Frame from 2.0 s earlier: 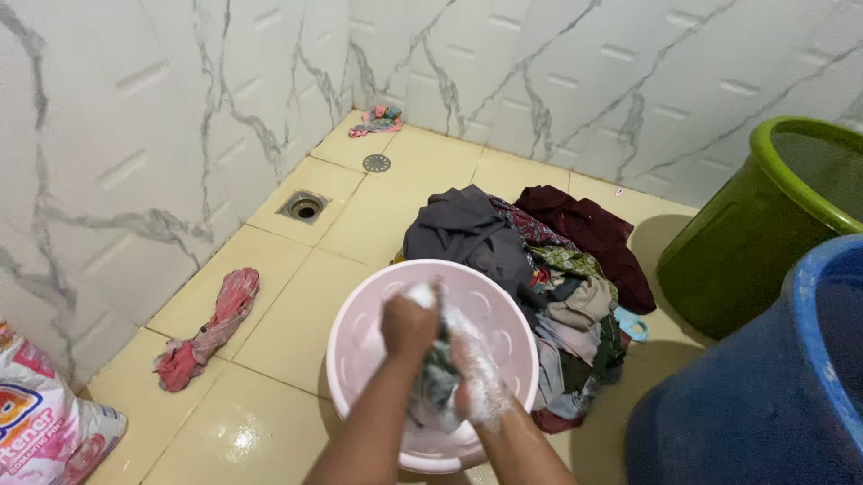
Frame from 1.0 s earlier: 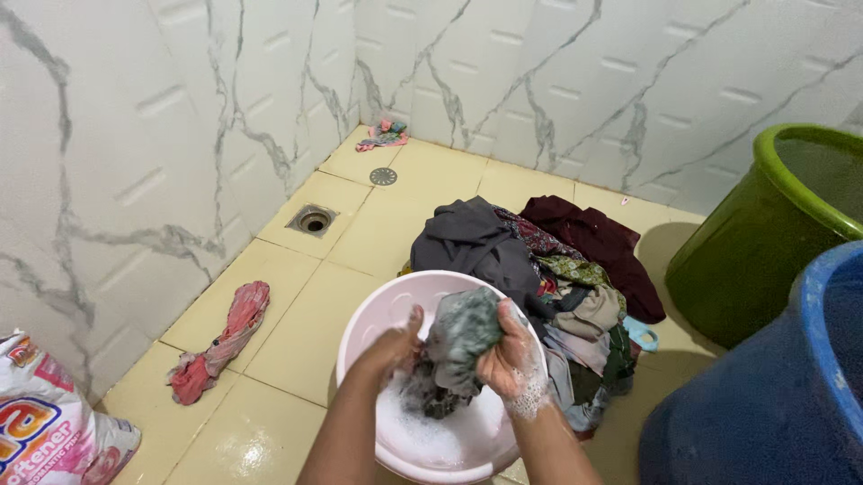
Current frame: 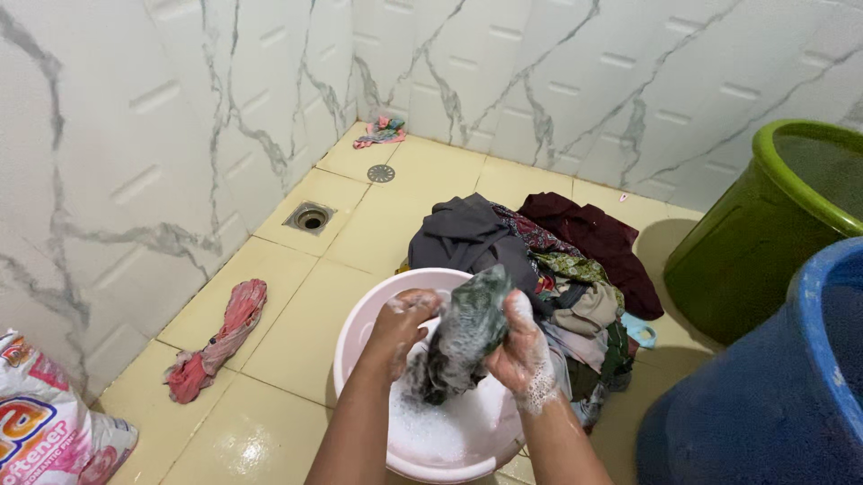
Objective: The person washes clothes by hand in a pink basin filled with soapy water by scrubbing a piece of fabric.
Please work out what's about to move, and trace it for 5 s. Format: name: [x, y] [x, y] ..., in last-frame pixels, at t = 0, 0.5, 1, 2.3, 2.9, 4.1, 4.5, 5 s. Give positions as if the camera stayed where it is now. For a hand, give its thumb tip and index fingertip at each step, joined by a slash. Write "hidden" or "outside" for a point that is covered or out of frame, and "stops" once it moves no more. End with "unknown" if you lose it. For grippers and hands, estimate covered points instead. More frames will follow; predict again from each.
dark green cloth: [461, 337] [469, 353] [424, 364] [460, 355] [450, 334] [456, 358] [447, 361] [466, 336]
left hand: [436, 300]/[438, 299] [442, 319]/[423, 313] [490, 355]/[482, 336] [520, 392]/[511, 384] [459, 333]/[456, 305] [526, 391]/[508, 385] [452, 321]/[433, 319] [505, 364]/[501, 347]
right hand: [517, 294]/[487, 291] [513, 295]/[487, 292] [471, 306]/[452, 312] [490, 315]/[457, 317] [493, 305]/[462, 300] [493, 321]/[465, 320] [471, 324]/[442, 330] [500, 308]/[470, 313]

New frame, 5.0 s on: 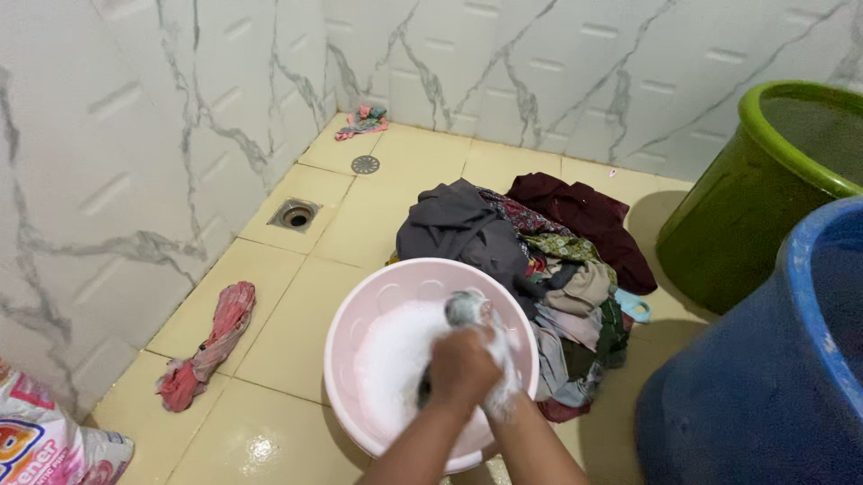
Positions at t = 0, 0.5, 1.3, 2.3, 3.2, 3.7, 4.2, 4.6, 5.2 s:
dark green cloth: [453, 330] [452, 375] [430, 365] [437, 318] [449, 328] [436, 280] [442, 298] [428, 294] [477, 312]
left hand: [493, 356]/[489, 338] [457, 311]/[443, 296] [434, 319]/[410, 316] [398, 317]/[390, 290] [463, 344]/[445, 319] [455, 287]/[449, 275] [458, 303]/[454, 284] [451, 288]/[436, 272] [487, 324]/[479, 291]
right hand: [486, 299]/[456, 306] [491, 298]/[453, 302] [459, 322]/[441, 323] [453, 331]/[454, 290] [428, 309]/[456, 253] [452, 309]/[446, 286] [423, 339]/[433, 307] [449, 318]/[439, 312] [483, 288]/[461, 286]

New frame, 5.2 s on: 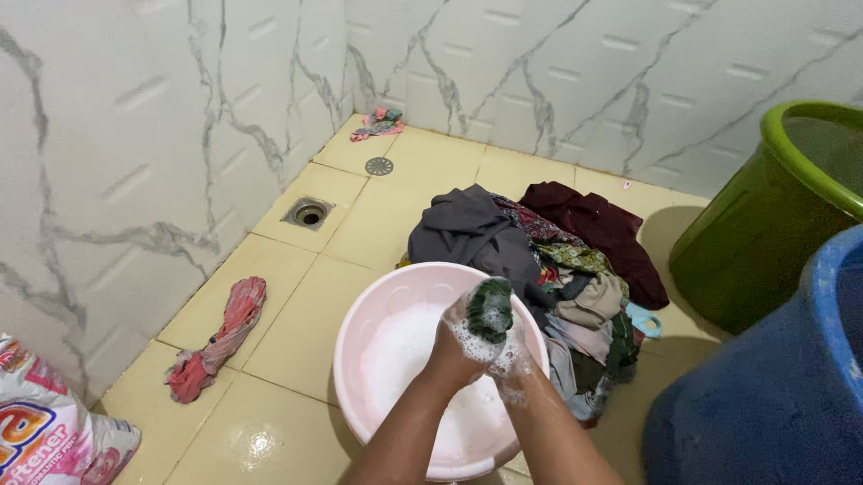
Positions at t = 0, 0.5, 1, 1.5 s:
dark green cloth: [489, 315] [345, 287] [184, 335] [184, 335]
left hand: [504, 328]/[496, 295] [359, 285]/[325, 272] [326, 282]/[303, 267] [500, 314]/[501, 283]
right hand: [496, 292]/[475, 289] [393, 269]/[381, 265] [362, 267]/[354, 265] [523, 290]/[520, 283]

